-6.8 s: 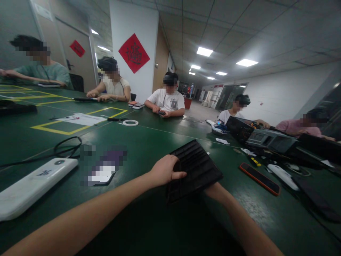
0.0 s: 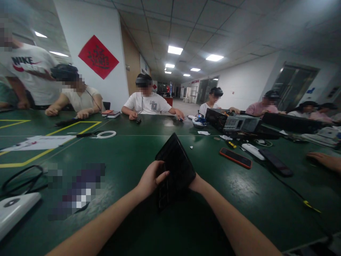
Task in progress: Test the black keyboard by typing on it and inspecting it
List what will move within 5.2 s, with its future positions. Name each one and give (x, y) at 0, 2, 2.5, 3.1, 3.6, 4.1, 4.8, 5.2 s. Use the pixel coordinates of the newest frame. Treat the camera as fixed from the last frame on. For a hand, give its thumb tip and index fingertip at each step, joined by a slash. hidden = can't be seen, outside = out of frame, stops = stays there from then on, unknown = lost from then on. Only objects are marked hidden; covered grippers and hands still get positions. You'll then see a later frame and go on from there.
black keyboard: (175, 170) (176, 175) (175, 174) (172, 169) (126, 151) (138, 149) (164, 166) (172, 173)
black computer mouse: hidden hidden hidden hidden (216, 165) (207, 167) hidden hidden
left hand: (167, 173)/(165, 165) (165, 171)/(162, 178) (158, 169)/(159, 170) (163, 169)/(160, 164) (124, 152)/(117, 151) (135, 151)/(130, 151) (161, 169)/(161, 166) (166, 176)/(163, 168)

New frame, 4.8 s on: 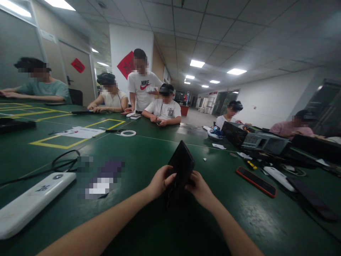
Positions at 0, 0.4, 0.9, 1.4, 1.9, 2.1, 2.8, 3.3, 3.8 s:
black keyboard: (180, 172) (187, 180) (186, 181) (186, 182) (186, 182) (186, 182) (186, 181) (186, 181) (181, 165)
left hand: (177, 174)/(176, 171) (180, 182)/(178, 174) (159, 172)/(161, 166) (173, 176)/(173, 175) (175, 178)/(175, 178) (175, 180)/(175, 180) (173, 179)/(176, 179) (175, 177)/(174, 172) (172, 167)/(168, 164)
right hand: (184, 186)/(181, 173) (187, 179)/(181, 175) (188, 176)/(179, 174) (187, 175)/(177, 175) unknown

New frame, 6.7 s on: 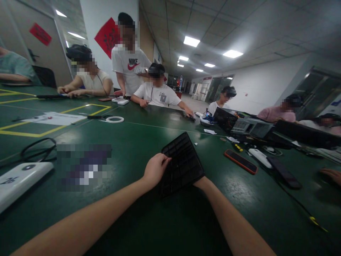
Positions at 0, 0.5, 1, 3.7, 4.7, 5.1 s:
left hand: (170, 158)/(169, 163) (170, 162)/(169, 166) (168, 162)/(170, 162) (172, 162)/(170, 156) (167, 156)/(166, 158) (173, 154)/(167, 160)

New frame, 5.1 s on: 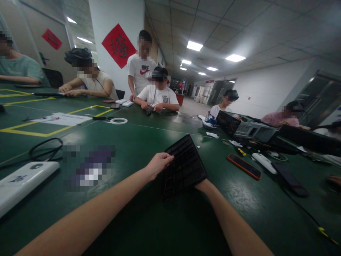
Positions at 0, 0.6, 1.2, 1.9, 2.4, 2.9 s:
black keyboard: (183, 166) (183, 166) (183, 166) (183, 166) (178, 158) (144, 138)
left hand: (176, 157)/(170, 163) (172, 163)/(172, 165) (171, 164)/(174, 165) (176, 170)/(173, 162) (169, 159)/(167, 154) (143, 139)/(136, 136)

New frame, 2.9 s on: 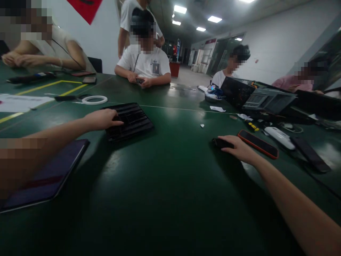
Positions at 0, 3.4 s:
black keyboard: (128, 121) (190, 168)
left hand: (126, 122)/(116, 119) (174, 164)/(167, 171)

